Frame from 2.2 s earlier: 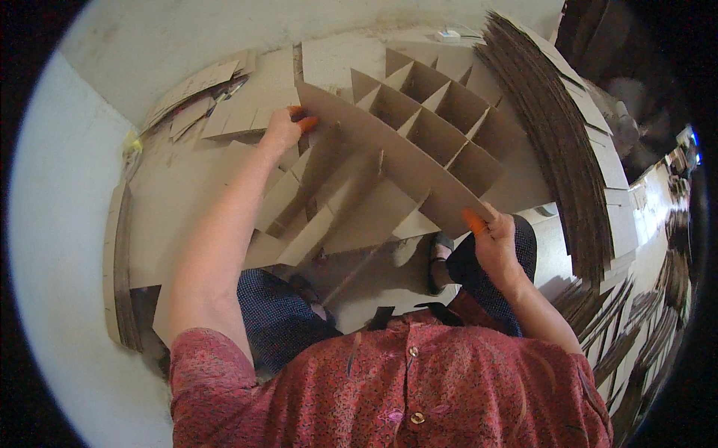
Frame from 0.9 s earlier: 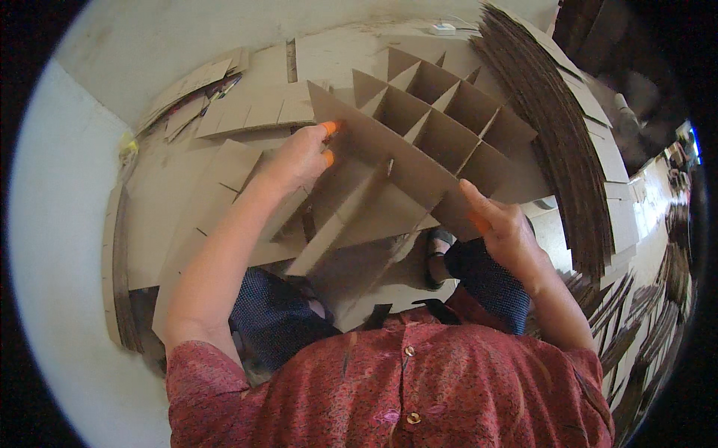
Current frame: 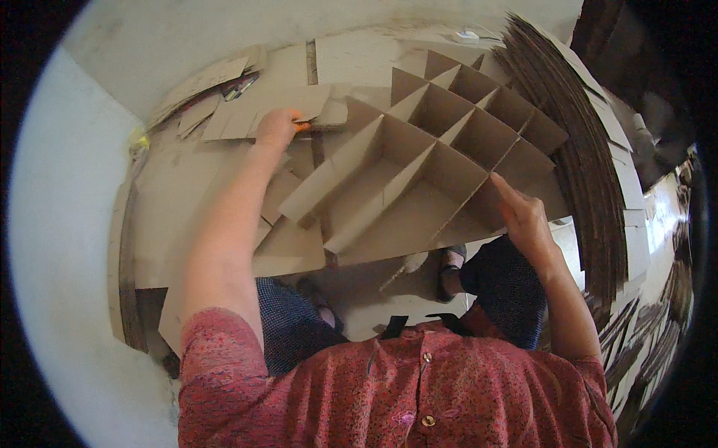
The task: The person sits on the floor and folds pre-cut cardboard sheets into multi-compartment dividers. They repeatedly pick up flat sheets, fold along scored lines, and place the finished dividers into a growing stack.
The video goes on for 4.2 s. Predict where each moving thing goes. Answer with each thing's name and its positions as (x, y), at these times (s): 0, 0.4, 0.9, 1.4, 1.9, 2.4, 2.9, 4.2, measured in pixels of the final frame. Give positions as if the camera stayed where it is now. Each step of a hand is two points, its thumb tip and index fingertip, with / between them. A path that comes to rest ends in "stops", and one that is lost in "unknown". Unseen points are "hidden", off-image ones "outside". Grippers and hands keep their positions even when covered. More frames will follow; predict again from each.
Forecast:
cardboard divider grid: (438, 146) (469, 120) (469, 120) (436, 156) (424, 160) (467, 180) (591, 54) (604, 129)
short slotted cardboard strip: (267, 113) (386, 145) (386, 181) (381, 193) (392, 207) hidden hidden hidden
short slotted cardboard strip: hidden hidden hidden hidden (265, 116) (265, 116) (265, 116) (364, 183)
left hand: (297, 125)/(298, 114) (375, 199)/(405, 169) (308, 131)/(304, 118) (292, 161)/(279, 144) (291, 188)/(285, 168) (415, 252)/(415, 215) (399, 247)/(401, 225) (350, 251)/(350, 221)
right hand: (502, 205)/(495, 173) (469, 172)/(450, 161) (483, 251)/(479, 241) (469, 242)/(467, 233) (492, 192)/(516, 168) (482, 217)/(478, 190) (618, 156)/(613, 130) (442, 210)/(429, 208)

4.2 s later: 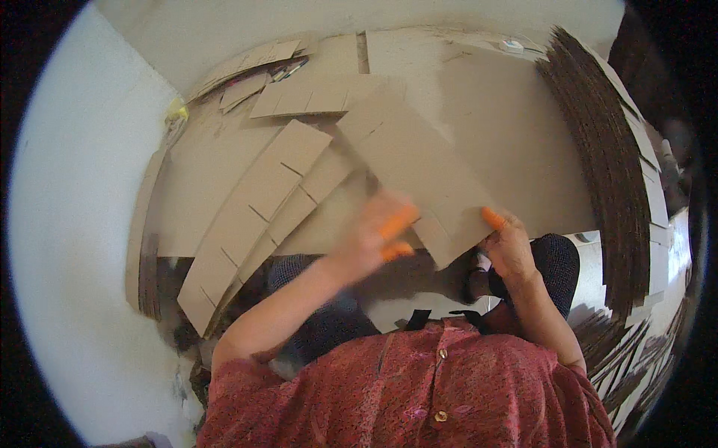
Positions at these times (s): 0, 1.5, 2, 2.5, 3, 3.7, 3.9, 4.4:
short slotted cardboard strip: (415, 174) (435, 192) (419, 178) (428, 157) (443, 183) (417, 196) (418, 188) (419, 195)
long slotted cardboard strip: (247, 218) (393, 300) (388, 313) (391, 328) (398, 332) (394, 321) (395, 315) (402, 329)
long slotted cardboard strip: hidden (252, 222) (267, 204) (339, 310) (373, 311) (357, 319) (363, 307) (352, 326)
long slotted cardboard strip: hidden hidden hidden (284, 247) (284, 247) (238, 224) (234, 213) (246, 206)
left hand: (397, 238)/(401, 208) (360, 206)/(340, 172) (283, 180)/(276, 179) (397, 228)/(400, 214) (414, 231)/(417, 228) (278, 206)/(256, 190) (264, 199)/(252, 197) (261, 188)/(253, 187)
right hand: (488, 209)/(475, 205) (501, 245)/(508, 220) (474, 213)/(472, 200) (505, 239)/(497, 212) (511, 243)/(507, 228) (472, 230)/(457, 182) (470, 223)/(456, 181) (483, 237)/(470, 201)

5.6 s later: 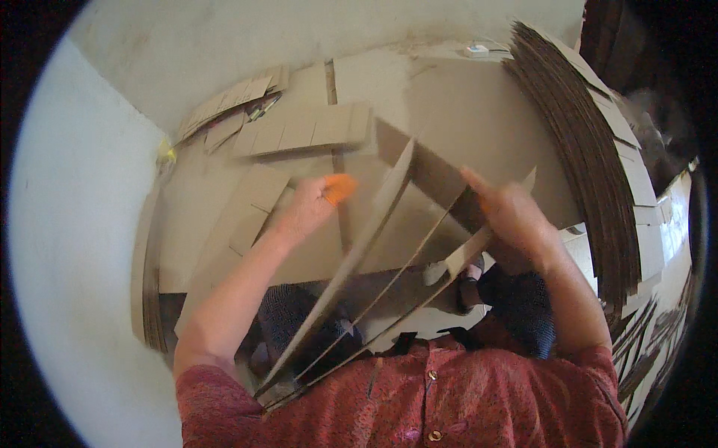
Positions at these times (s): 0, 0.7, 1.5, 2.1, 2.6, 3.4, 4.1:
short slotted cardboard strip: (438, 179) (463, 123) (524, 143) stops
long slotted cardboard strip: (404, 316) (437, 239) (460, 212) stops
long slotted cardboard strip: (387, 286) (422, 213) (464, 187) stops
long slotted cardboard strip: (350, 263) (400, 196) (430, 163) stops
short slotted cardboard strip: (301, 129) (309, 129) (295, 140) (296, 128) (309, 140) (552, 149) (484, 122)
left hand: (353, 193)/(349, 184) (351, 154)/(357, 118) (311, 168)/(307, 162) (305, 161)/(301, 157) (308, 172)/(311, 162) (399, 284)/(398, 256) (342, 246)/(339, 240)
right hand: (485, 200)/(465, 172) (496, 137)/(479, 118) (518, 260)/(524, 239) (507, 264)/(512, 259) (497, 261)/(500, 256) (580, 249)/(581, 223) (541, 182)/(537, 170)

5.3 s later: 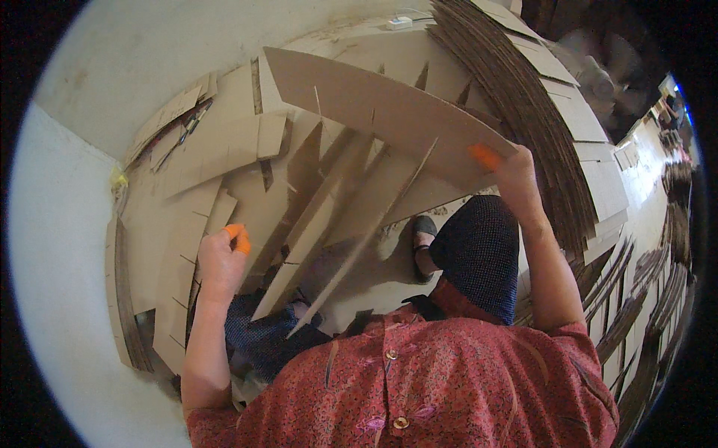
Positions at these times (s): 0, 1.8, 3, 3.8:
short slotted cardboard strip: (387, 115) (389, 148) (365, 134) hidden
short slotted cardboard strip: (219, 151) (219, 151) (204, 166) (317, 149)
left hand: (243, 235)/(243, 229) (312, 156)/(296, 152) (230, 151)/(230, 149) (254, 118)/(250, 106)
right hand: (477, 152)/(471, 142) (463, 188)/(462, 143) (427, 144)/(418, 112) (436, 196)/(432, 188)

